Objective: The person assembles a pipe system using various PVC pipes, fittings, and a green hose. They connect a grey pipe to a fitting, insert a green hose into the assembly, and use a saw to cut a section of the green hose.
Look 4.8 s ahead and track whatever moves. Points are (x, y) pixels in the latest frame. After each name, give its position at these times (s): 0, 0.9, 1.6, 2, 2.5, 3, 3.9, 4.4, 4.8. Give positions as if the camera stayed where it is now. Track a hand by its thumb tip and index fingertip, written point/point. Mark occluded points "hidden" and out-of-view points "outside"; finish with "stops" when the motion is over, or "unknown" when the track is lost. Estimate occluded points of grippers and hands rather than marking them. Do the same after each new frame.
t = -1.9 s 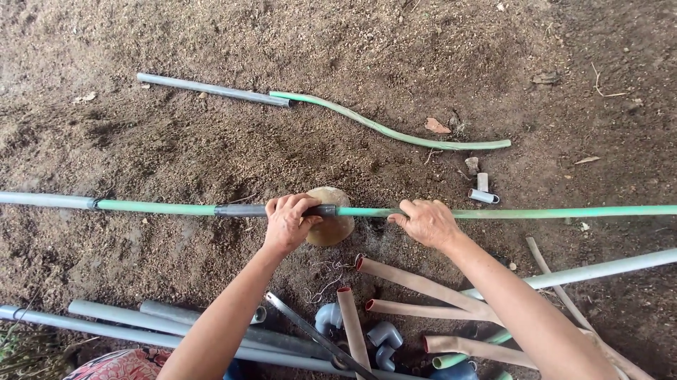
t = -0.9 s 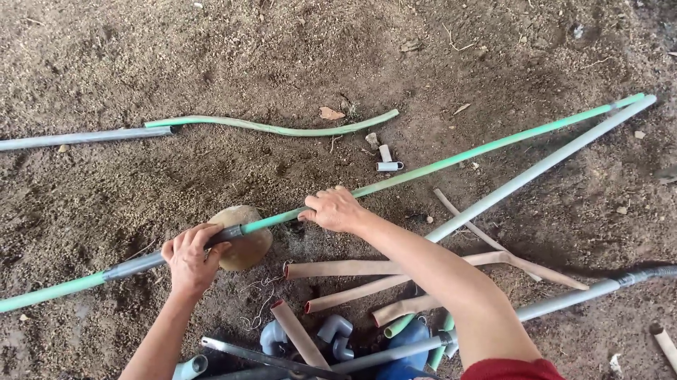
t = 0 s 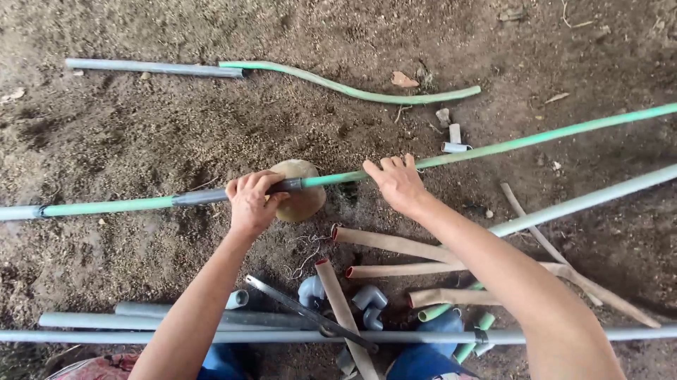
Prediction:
joined grey pipe and green hose assembly: (111, 207) (140, 202) (147, 196) (112, 194) stops
grey elbow fitting with threaded end: (310, 289) (310, 289) (310, 289) (310, 289) (310, 289) (310, 289) (310, 289) (325, 284) (307, 268)
thin metal saw blade: (310, 313) (310, 313) (310, 313) (310, 313) (310, 313) (291, 296) (333, 260) (361, 293) (361, 293)
beige hose piece with red lining: (397, 244) (416, 242) (444, 250) stops
left hand: (286, 196)/(281, 177) (296, 186)/(291, 168) (291, 192)/(290, 162) (268, 261)/(270, 216) (212, 298)/(221, 248) (149, 318)/(158, 246) (204, 320)/(225, 267) (224, 340)/(238, 281) (254, 323)/(262, 272)
right hand: (384, 175)/(362, 164) (474, 248)/(462, 230) (453, 316)/(444, 290) (485, 312)/(480, 288) (411, 297)/(414, 294) (344, 301)/(333, 283) (383, 240)/(378, 231) (350, 274)/(336, 262) (322, 273)/(329, 241)

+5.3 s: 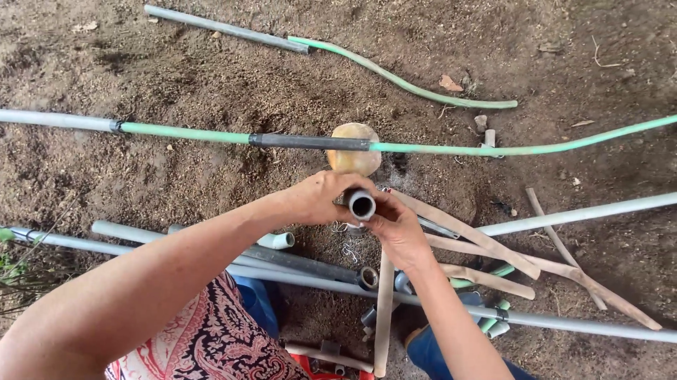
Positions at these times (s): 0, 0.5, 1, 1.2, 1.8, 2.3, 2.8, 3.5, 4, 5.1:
grey elbow fitting with threaded end: (359, 205) (351, 155) (348, 153) (345, 152) (330, 165) (335, 174) (334, 180) (371, 205) (371, 216) (351, 215)
long light grey PVC pipe: (582, 214) (582, 214) (582, 214) (582, 214) (611, 198) (634, 193) (634, 182) (642, 177) (645, 159) (591, 169)
left hand: (357, 220)/(373, 190) (348, 171)/(358, 137) (345, 170)/(353, 137) (340, 168)/(349, 136) (327, 177)/(332, 153) (330, 189)/(344, 164) (341, 193)/(355, 167) (387, 228)/(380, 201) (393, 237)/(389, 214) (377, 239)/(369, 209)
right hand: (363, 214)/(367, 195) (430, 231)/(432, 229) (428, 226)/(430, 222) (444, 221)/(444, 217) (507, 206)/(520, 224) (562, 196)/(563, 198) (482, 198)/(506, 176) (547, 150)/(542, 177) (520, 151)/(527, 166) (556, 145)/(539, 167)

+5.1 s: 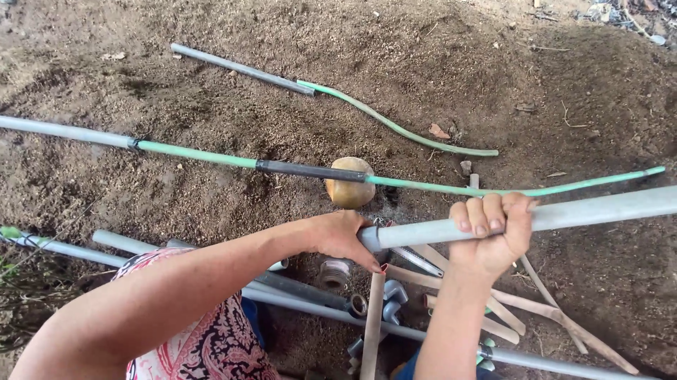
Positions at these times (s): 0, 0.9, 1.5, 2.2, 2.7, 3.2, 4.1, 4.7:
grey elbow fitting with threaded end: (354, 249) (333, 255) (336, 206) (338, 210) (338, 202) (347, 197) (292, 165) hidden
long light grey PVC pipe: (550, 216) (546, 194) (382, 57) (385, 60) (369, 63) (329, 65) (298, 137) hidden
beige hose piece with red lining: (434, 256) (434, 256) (434, 256) (434, 256) (434, 256) (434, 256) (434, 256) (457, 283)
left hand: (377, 272)/(370, 246) (390, 252)/(382, 226) (383, 148)/(369, 156) (393, 145)/(376, 156) (379, 135)/(367, 147) (360, 117)/(348, 133) (278, 94)/(269, 115) unknown
right hand: (528, 200)/(516, 217) (461, 180)/(458, 198) (365, 197)/(329, 216) (364, 195)/(319, 202) (368, 194)/(321, 205) (384, 198)/(355, 189) (437, 245)/(446, 248) (503, 332)/(501, 323)

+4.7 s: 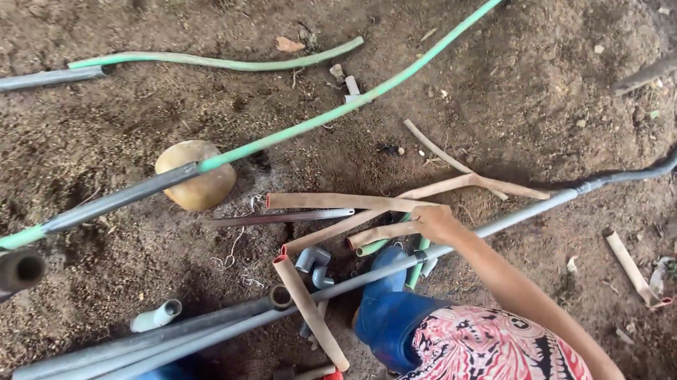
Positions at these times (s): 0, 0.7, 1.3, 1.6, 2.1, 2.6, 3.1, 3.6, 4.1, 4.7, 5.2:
long green hose: (376, 93) (376, 93) (376, 93) (376, 93) (376, 93) (333, 103) (323, 117) (401, 106) (340, 202) (341, 205) (343, 200)
beige hose piece with red lining: (354, 202) (346, 206) (355, 213) (351, 217) (365, 222) (355, 219) stops
right hand: (411, 224)/(409, 214) (401, 228)/(398, 223) (335, 220)/(336, 215) (299, 235)/(293, 218) (316, 236)/(306, 227) (280, 151)/(273, 149) (266, 150)/(243, 149) (362, 119)/(343, 114) (319, 198)/(273, 177) (308, 200)/(268, 177) (315, 199)/(273, 174)

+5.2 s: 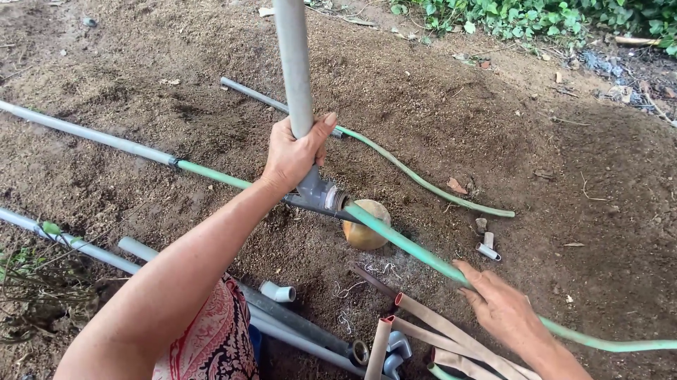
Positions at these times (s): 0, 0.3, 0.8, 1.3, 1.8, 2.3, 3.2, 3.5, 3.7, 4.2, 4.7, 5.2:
long green hose: (508, 303) (507, 307) (514, 326) (507, 323) (394, 261) (509, 326) (519, 324) (538, 330) (536, 328) (547, 333) (531, 325) (529, 343)
grey elbow fitting with threaded end: (320, 193) (329, 206) (337, 212) (333, 216) (346, 225) (348, 228) (361, 231) (364, 230) (368, 227) (382, 211) (365, 228) (357, 256)
long light grey PVC pipe: (296, 63) (346, 69) (370, 80) (378, 79) (399, 79) (401, 84) (389, 96) (360, 101) (359, 101) (320, 98) (353, 102) (344, 103)
left hand: (335, 121)/(328, 136) (363, 140)/(350, 148) (377, 155)/(366, 158) (379, 153)/(369, 154) (395, 163)/(380, 170) (398, 161)/(390, 153) (402, 159)/(398, 164) (397, 139)/(383, 157) (399, 137)/(384, 158) (387, 132)/(371, 152) (390, 130)/(380, 149) (381, 120)/(372, 138)
right hand: (468, 292)/(453, 256) (459, 290)/(443, 256) (440, 292)/(427, 262) (417, 278)/(411, 260) (412, 285)/(400, 281) (405, 274)/(404, 264) (410, 267)/(415, 265) (412, 264)/(421, 277) (411, 259)/(422, 277) (427, 255)/(423, 249) (420, 263)/(415, 263) (418, 293)/(416, 289)

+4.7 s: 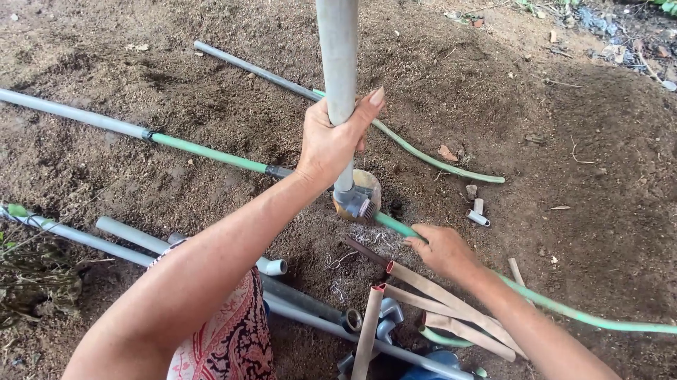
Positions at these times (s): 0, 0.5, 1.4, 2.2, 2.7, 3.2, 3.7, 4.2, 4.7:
long green hose: (524, 291) (524, 308) (493, 310) (474, 283) stops
grey elbow fitting with threaded end: (355, 202) (348, 231) (285, 214) (279, 215) (280, 220) (269, 215) (265, 217) (256, 215) (249, 215)
long light grey PVC pipe: (338, 63) (329, 65) (285, 168) (271, 179) (276, 185) (269, 188) (266, 193) (290, 129) (297, 126)
dark grey PVC pipe: (286, 293) (286, 293) (286, 293) (286, 293) (286, 293) (257, 254) (254, 245) stops
short brownish ring coupling: (352, 320) (352, 320) (352, 320) (352, 320) (353, 316) (354, 311) (355, 307) (313, 257) (296, 224)
small pale PVC elbow: (272, 266) (272, 266) (272, 266) (272, 266) (272, 266) (272, 266) (272, 266) (272, 266) (271, 244)
left hand: (380, 95)/(369, 116) (369, 84)/(361, 105) (328, 94)/(326, 110) (304, 118)/(300, 138) (320, 119)/(314, 139) (314, 122)/(307, 140) (320, 124)/(311, 141) (330, 125)/(322, 127) (333, 131)/(321, 115)
right hand: (411, 236)/(406, 236) (409, 265)/(408, 261) (412, 271)/(417, 270) (417, 273)/(414, 264) (353, 306)/(350, 299) (331, 308)/(332, 291) (363, 310)/(363, 307) (330, 260)/(335, 256) (295, 255)/(286, 245)

